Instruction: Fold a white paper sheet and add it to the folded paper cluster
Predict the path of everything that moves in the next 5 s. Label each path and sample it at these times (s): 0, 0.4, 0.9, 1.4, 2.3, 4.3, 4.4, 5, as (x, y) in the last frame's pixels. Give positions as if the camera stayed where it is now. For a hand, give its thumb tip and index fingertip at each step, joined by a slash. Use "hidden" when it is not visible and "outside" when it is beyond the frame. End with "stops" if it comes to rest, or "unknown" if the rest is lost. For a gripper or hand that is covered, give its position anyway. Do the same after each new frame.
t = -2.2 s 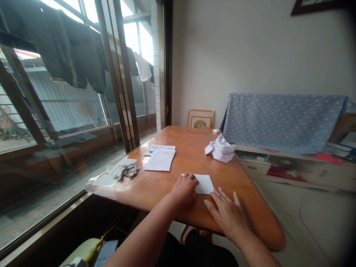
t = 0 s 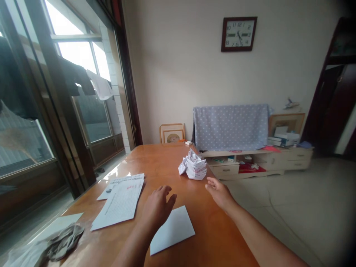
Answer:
left hand: (174, 195)/(172, 193) (183, 177)/(180, 170) (186, 171)/(185, 164) (185, 169)/(185, 166) (186, 166)/(182, 165) (182, 169)/(180, 167) (185, 170)/(182, 168) (190, 172)/(183, 168)
right hand: (206, 184)/(206, 178) (204, 168)/(206, 157) (203, 168)/(200, 161) (203, 166)/(201, 164) (201, 169)/(198, 167) (200, 160)/(207, 155) (201, 160)/(206, 156) (199, 159)/(197, 157)

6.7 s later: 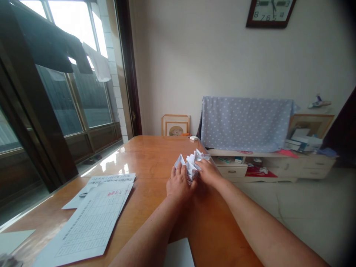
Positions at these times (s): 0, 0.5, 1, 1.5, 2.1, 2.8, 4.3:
left hand: (195, 181)/(186, 166) (196, 180)/(185, 166) (201, 184)/(186, 165) (199, 181)/(190, 167) (195, 177)/(191, 173) (181, 179)/(179, 170) (186, 176)/(177, 166)
right hand: (199, 171)/(194, 164) (208, 174)/(199, 167) (205, 178)/(198, 169) (203, 183)/(196, 174) (191, 189)/(193, 177) (193, 184)/(195, 177) (206, 181)/(199, 168)

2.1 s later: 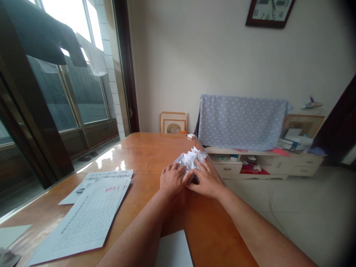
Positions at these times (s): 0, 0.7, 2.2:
left hand: (192, 173)/(188, 169) (179, 175)/(176, 166) (183, 172)/(175, 162)
right hand: (188, 185)/(190, 173) (189, 180)/(192, 173) (203, 178)/(196, 165)

